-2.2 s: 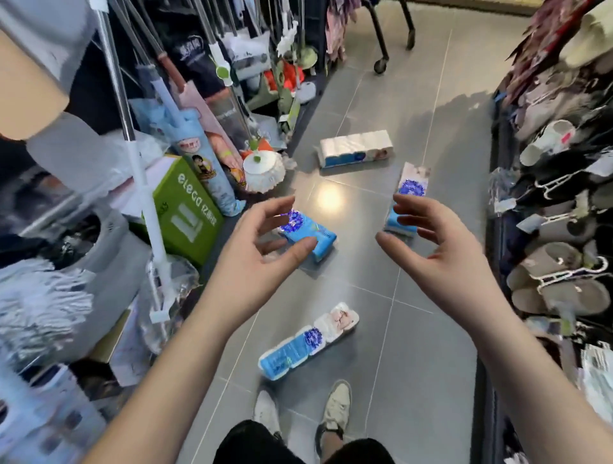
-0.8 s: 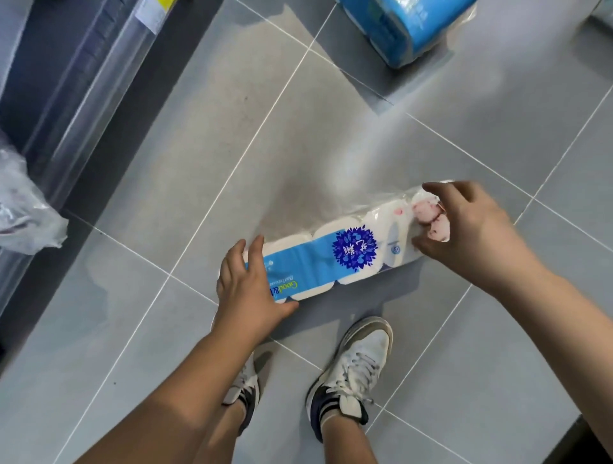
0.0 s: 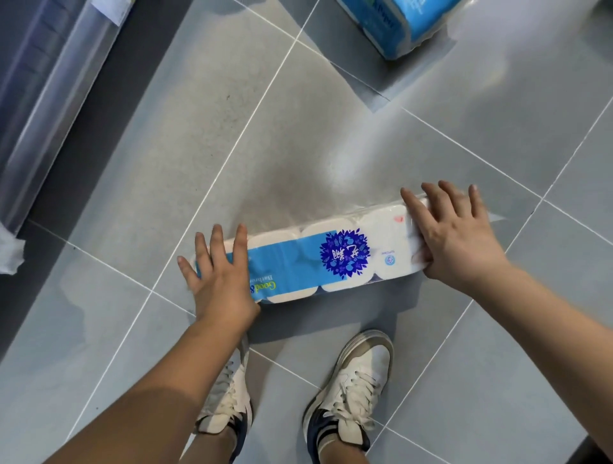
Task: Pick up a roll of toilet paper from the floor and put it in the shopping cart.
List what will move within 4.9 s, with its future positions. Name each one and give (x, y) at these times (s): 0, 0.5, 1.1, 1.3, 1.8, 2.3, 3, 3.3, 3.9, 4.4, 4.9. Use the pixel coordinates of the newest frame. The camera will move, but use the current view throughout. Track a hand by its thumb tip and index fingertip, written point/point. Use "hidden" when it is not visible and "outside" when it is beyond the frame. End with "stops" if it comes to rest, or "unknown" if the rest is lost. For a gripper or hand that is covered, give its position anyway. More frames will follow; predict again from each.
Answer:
blue and white toilet paper pack: (333, 257) (333, 230) hidden hidden hidden hidden hidden hidden hidden hidden hidden
left hand: (262, 300)/(237, 224) (238, 271)/(239, 189) unknown
right hand: (437, 275)/(412, 198) (440, 266)/(438, 194) unknown

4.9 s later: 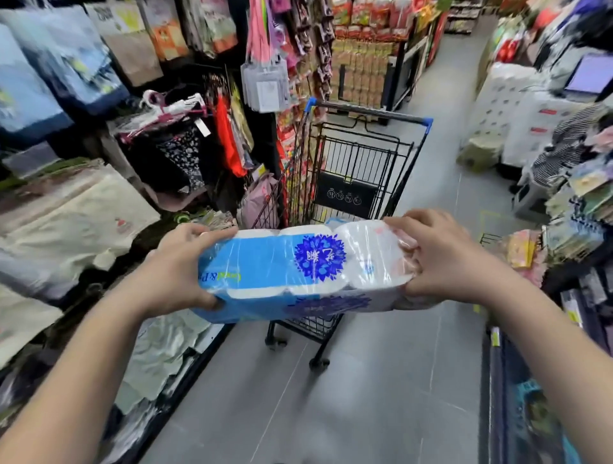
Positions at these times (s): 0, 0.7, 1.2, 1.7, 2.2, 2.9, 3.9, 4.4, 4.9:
blue and white toilet paper pack: (306, 267) (384, 209) (378, 187) (340, 163) (320, 166) (294, 203) (290, 241) stops
left hand: (220, 305)/(236, 228) (331, 238)/(331, 185) (343, 212)/(331, 168) (313, 192)/(295, 156) (310, 195)/(280, 166) (292, 223)/(261, 205) (283, 266)/(259, 246) (289, 260)/(267, 252) (312, 265)/(287, 262)
right hand: (403, 288)/(386, 220) (461, 210)/(434, 173) (441, 184)/(413, 153) (391, 151)/(366, 130) (358, 140)/(331, 136) (324, 183)/(302, 172) (316, 222)/(294, 210) (314, 221)/(298, 215) (333, 219)/(316, 215)

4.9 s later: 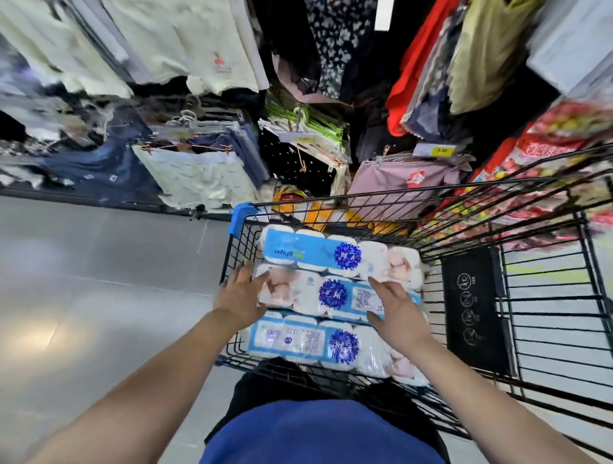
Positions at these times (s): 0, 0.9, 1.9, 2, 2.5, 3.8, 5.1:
black shopping cart with blue corners: (397, 301) (397, 301) (402, 319) (397, 317) (350, 317) (110, 314) outside
left hand: (267, 305)/(266, 268) (260, 344)/(249, 304) (281, 383)/(270, 373) (273, 380)/(262, 371) (213, 387)/(216, 373) outside/(6, 369) outside
right hand: (368, 312)/(372, 278) (368, 384)/(375, 365) (386, 415)/(389, 414) (377, 418)/(380, 415) (322, 414)/(327, 406) (72, 386)/(106, 377) outside

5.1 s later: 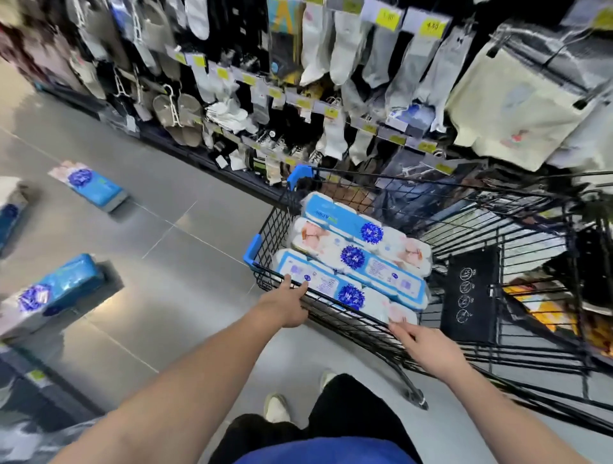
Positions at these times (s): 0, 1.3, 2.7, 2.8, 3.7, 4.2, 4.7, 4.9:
black shopping cart with blue corners: (414, 282) (265, 218) hidden hidden hidden hidden hidden hidden
blue and white toilet paper pack: (48, 297) (48, 297) (48, 297) (48, 297) (48, 297) (48, 297) (54, 292) (59, 288)
left hand: (304, 310)/(307, 280) (28, 256)/(34, 245) outside outside outside outside (14, 306)/outside (20, 298)/(3, 316)
right hand: (392, 325)/(388, 326) (122, 204)/(125, 211) outside outside outside (48, 250)/(64, 245) (71, 262)/(88, 254) (73, 259)/(90, 251)

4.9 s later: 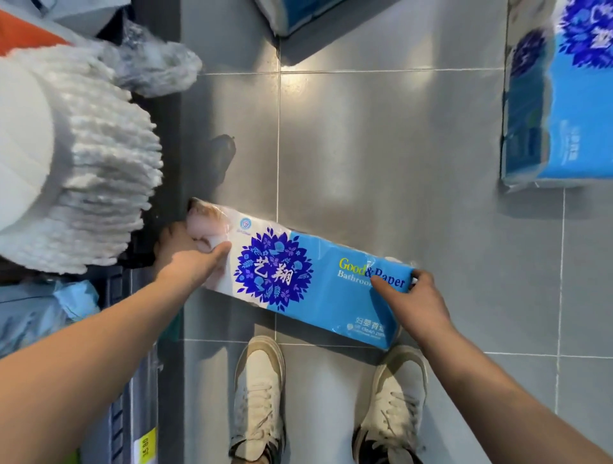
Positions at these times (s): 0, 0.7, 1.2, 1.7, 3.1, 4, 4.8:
blue and white toilet paper pack: (295, 276) (339, 257) (369, 182) (358, 215) hidden hidden hidden
left hand: (235, 241)/(191, 236) (279, 216)/(236, 196) (298, 157)/(248, 131) (284, 227)/(236, 185) unknown
right hand: (373, 278)/(405, 273) (416, 242)/(460, 228) (466, 185)/(520, 164) (436, 266)/(503, 207) unknown

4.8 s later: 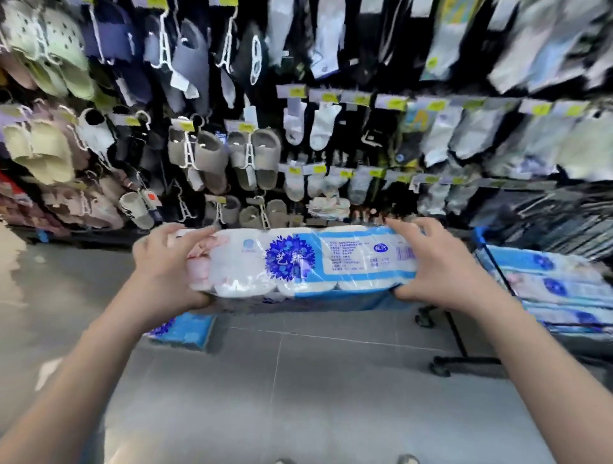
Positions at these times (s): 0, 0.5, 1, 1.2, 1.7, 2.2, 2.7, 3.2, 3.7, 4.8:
blue and white toilet paper pack: (297, 263) (544, 312) outside outside outside outside outside outside outside outside
left hand: (219, 306)/(215, 232) (485, 324)/(467, 255) outside outside outside outside/(602, 227) outside/(591, 264) outside/(583, 277) outside/(592, 262) outside
right hand: (394, 294)/(387, 219) outside outside outside outside outside outside outside outside outside

